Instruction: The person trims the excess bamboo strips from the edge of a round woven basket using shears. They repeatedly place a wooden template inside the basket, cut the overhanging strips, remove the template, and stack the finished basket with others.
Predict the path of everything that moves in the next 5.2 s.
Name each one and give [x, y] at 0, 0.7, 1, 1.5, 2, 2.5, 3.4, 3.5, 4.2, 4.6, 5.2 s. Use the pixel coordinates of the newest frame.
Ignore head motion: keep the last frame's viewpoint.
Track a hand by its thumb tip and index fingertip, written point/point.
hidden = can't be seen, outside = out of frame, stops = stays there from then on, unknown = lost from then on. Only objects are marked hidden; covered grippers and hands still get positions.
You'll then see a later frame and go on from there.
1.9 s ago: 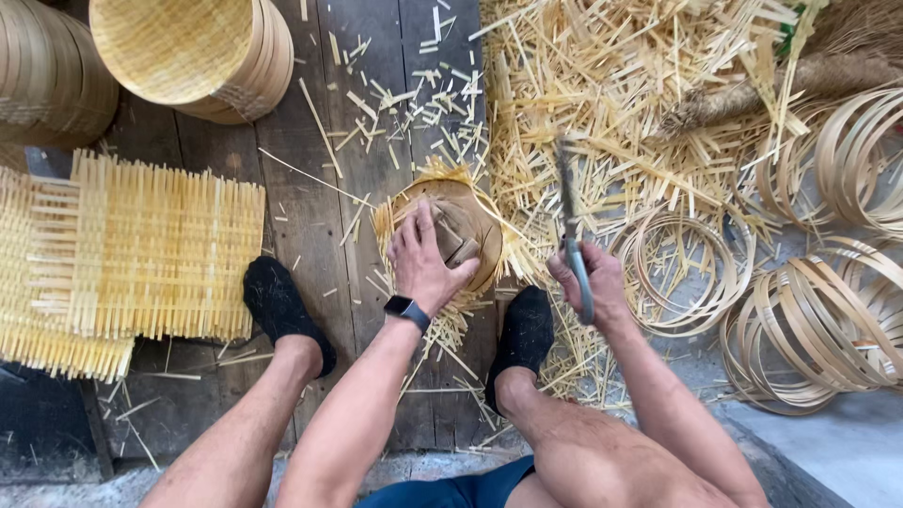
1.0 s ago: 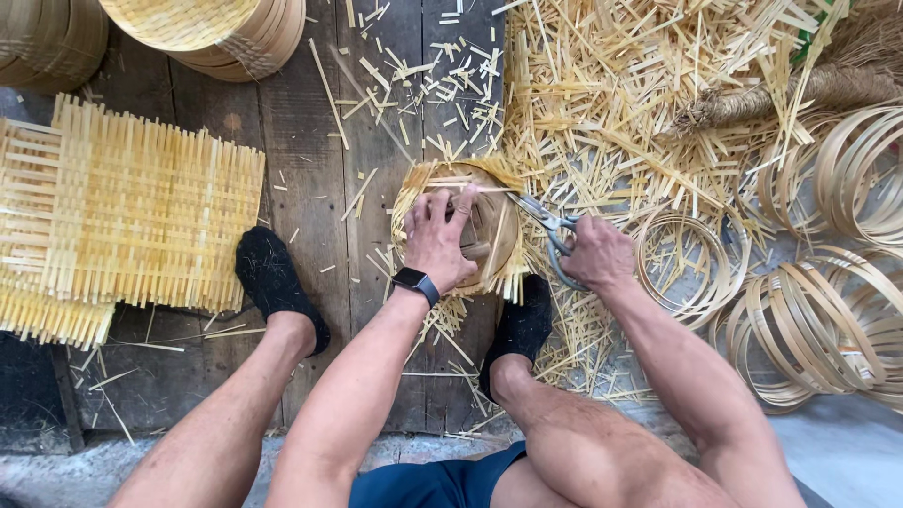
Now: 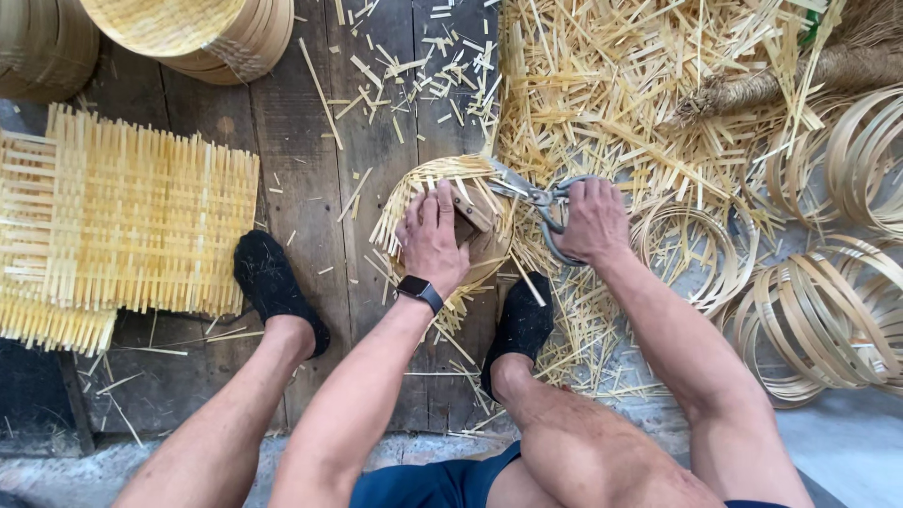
metal shears: [542, 202] [547, 199] [555, 214] [555, 196] [550, 222] [524, 218] [494, 188] [502, 187] [595, 164] stops
round wooden template with handle: [457, 226] [456, 232] [454, 234] [451, 233] [449, 233] [451, 233] [444, 238] [442, 239] [460, 246] stops
round woven bamboo basket: [449, 223] [447, 230] [443, 231] [442, 232] [441, 232] [441, 234] [435, 240] [432, 240] [456, 237] [458, 239] [455, 250]
left hand: [466, 246]/[443, 174] [443, 250]/[478, 195] [439, 264]/[488, 198] [469, 265]/[440, 193] [447, 278]/[463, 201] [494, 234]/[432, 194] [471, 284]/[473, 217] [459, 289]/[473, 225] [464, 178]/[454, 176] [456, 173]/[448, 169] [399, 225]/[393, 223]
right hand: [557, 221]/[581, 200] [573, 201]/[584, 195] [563, 203]/[570, 195] [569, 197]/[576, 192] [543, 209]/[569, 198] [531, 211]/[546, 186] [526, 202]/[540, 187] [543, 204]/[558, 195] [504, 219]/[509, 213] [507, 224]/[517, 217] [511, 249]/[510, 248]

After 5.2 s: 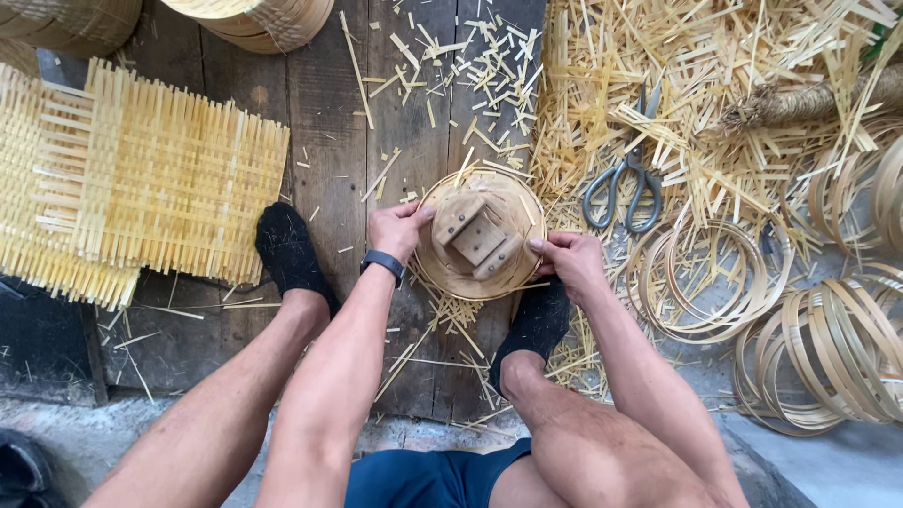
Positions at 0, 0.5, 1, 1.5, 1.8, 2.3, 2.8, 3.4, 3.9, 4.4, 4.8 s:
round wooden template with handle: [478, 234] [474, 222] [515, 219] [562, 226] [617, 212] [611, 218] [614, 223] [475, 178] stops
round woven bamboo basket: [478, 233] [477, 222] [500, 213] [445, 222] [445, 215] [380, 30] outside outside outside outside outside
left hand: [422, 203]/[416, 201] [439, 254]/[445, 255] [466, 244]/[460, 219] [359, 161]/[378, 177] [489, 252]/[471, 217] [357, 127]/[371, 99] outside [413, 172]/[410, 154] [239, 56]/[192, 6] outside outside
right hand: [535, 238]/[533, 237] [530, 250]/[528, 253] [514, 258]/[533, 215] [602, 254]/[569, 210] [654, 242]/[630, 206] [651, 247]/[632, 213] [651, 254]/[633, 218] [541, 192]/[513, 187] [528, 228]/[508, 241] [544, 239]/[524, 241] [543, 238]/[524, 239]

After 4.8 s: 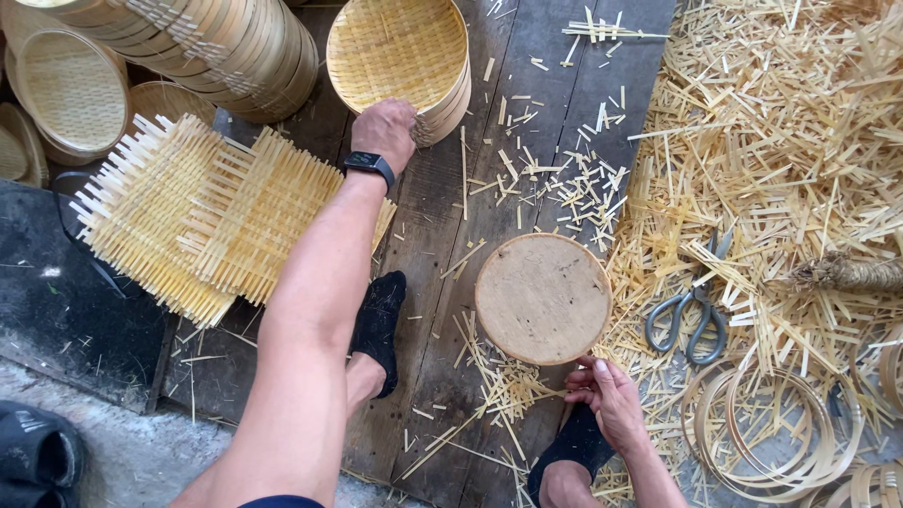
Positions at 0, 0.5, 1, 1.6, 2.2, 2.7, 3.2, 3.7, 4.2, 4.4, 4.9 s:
round woven bamboo basket: [397, 51] [387, 48] [394, 47] [415, 137] stops
woven bamboo mat: [272, 214] [272, 214] [272, 214] [272, 214] [288, 227] [525, 299] [541, 297] [551, 312] stops
thin bamboo hoop: hidden hidden hidden hidden hidden hidden hidden [801, 451] [820, 498] outside [711, 446]
left hand: [404, 117]/[408, 118] [400, 118]/[405, 115] [393, 118]/[405, 121] [376, 271]/[321, 210] [322, 269]/[328, 258] [495, 384]/[510, 380] [479, 298]/[475, 281] [469, 278]/[440, 242] [467, 267]/[441, 231] [487, 284]/[464, 244] [611, 320]/[621, 355]
right hand: [599, 363]/[579, 359] [600, 365]/[580, 360] [597, 362]/[578, 359] [600, 365]/[579, 359] [598, 369]/[581, 362] [626, 336]/[598, 330] [601, 345]/[604, 328] [768, 460]/[775, 455] [793, 507]/outside outside [891, 399]/[826, 410]

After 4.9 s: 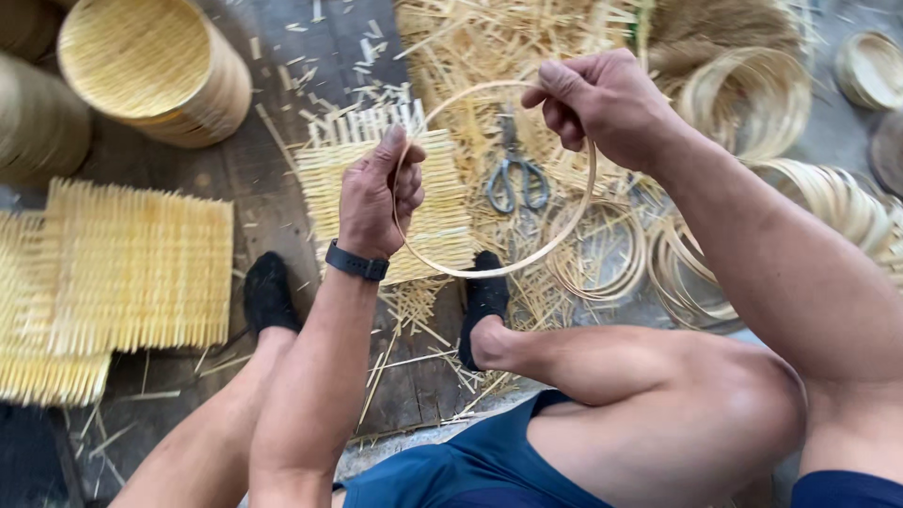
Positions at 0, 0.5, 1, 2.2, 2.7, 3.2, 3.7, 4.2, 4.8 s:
woven bamboo mat: [402, 200] [402, 200] [402, 200] [402, 200] [402, 200] [391, 180] [389, 185] [398, 198] [395, 218]
thin bamboo hoop: [494, 179] [395, 146] [348, 153] [392, 209] [394, 205] [394, 185] [393, 187] [399, 200] [401, 214]
left hand: [384, 127]/[411, 155] [280, 160]/[312, 182] [254, 176]/[277, 203] [337, 221]/[328, 219] [337, 217]/[331, 218] [378, 139]/[372, 123] [376, 130]/[374, 142] [377, 134]/[363, 134] [337, 198]/[346, 212]
right hand: [548, 68]/[534, 107] [494, 88]/[477, 123] [457, 163]/[451, 206] [450, 187]/[452, 179] [452, 187]/[457, 182] [382, 267]/[367, 210] [383, 159]/[380, 135] [393, 111]/[389, 114] [332, 169]/[375, 173]

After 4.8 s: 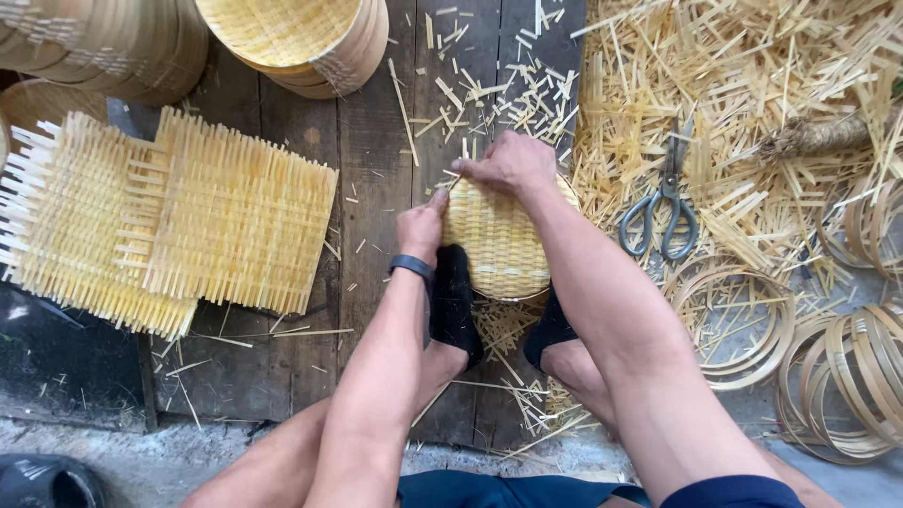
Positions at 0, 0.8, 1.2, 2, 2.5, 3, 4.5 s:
metal shears: [665, 198] [665, 198] [664, 223] [634, 276] [606, 254] [597, 241] [604, 252]
round wooden template with handle: hidden [514, 216] [511, 248] [514, 248] [522, 265] [528, 270] [519, 270]
woven bamboo mat: [501, 237] [508, 233] [511, 250] [511, 250] [520, 265] [524, 271] [516, 271]
thin bamboo hoop: [508, 233] [508, 233] [511, 250] [511, 250] [519, 265] [523, 271] [516, 271]
left hand: [444, 193]/[447, 208] [485, 259]/[502, 250] [536, 281]/[490, 215] [533, 295]/[518, 213] [523, 289]/[529, 221] [509, 299]/[556, 242] [547, 291]/[495, 227]
right hand: [453, 169]/[494, 179] [653, 246]/[657, 244] [634, 255]/[665, 243] [611, 296]/[640, 272] [609, 268]/[639, 260] [604, 261]/[633, 242] [618, 255]/[637, 239]

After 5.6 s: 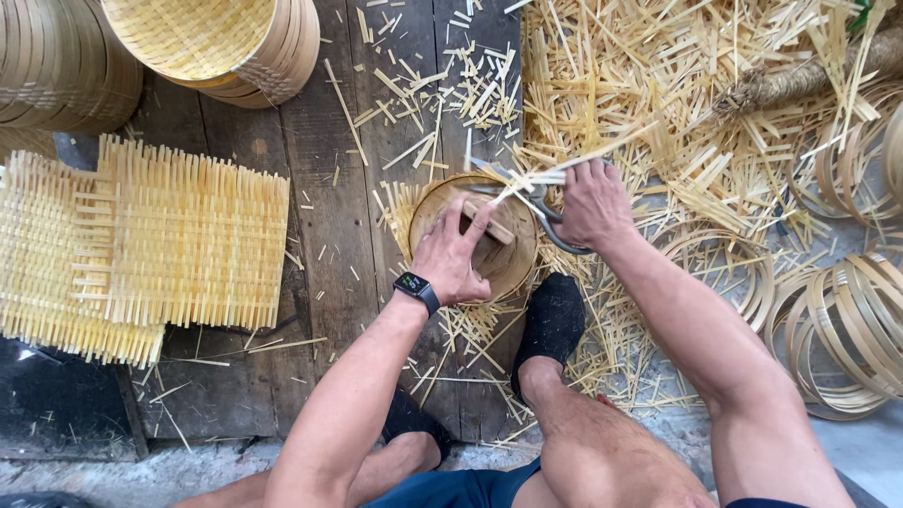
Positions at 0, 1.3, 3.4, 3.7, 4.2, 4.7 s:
metal shears: [533, 195] [535, 191] [665, 161] stops
round wooden template with handle: [474, 237] [467, 235] [477, 240] [477, 240] [480, 219] [478, 199]
woven bamboo mat: [471, 237] [466, 235] [480, 237] [495, 236] [491, 219] [490, 201]
thin bamboo hoop: [471, 237] [466, 235] [480, 237] [495, 236] [491, 219] [490, 201]
left hand: [475, 285]/[490, 201] [499, 259]/[463, 190] [495, 166]/[486, 164] [519, 172]/[506, 163] [435, 197]/[429, 194] [451, 242]/[455, 232]
right hand: [559, 204]/[588, 174] [562, 195]/[578, 185] [542, 215]/[547, 214] [547, 216]/[555, 221] [557, 226]/[560, 213] [549, 231]/[547, 233]

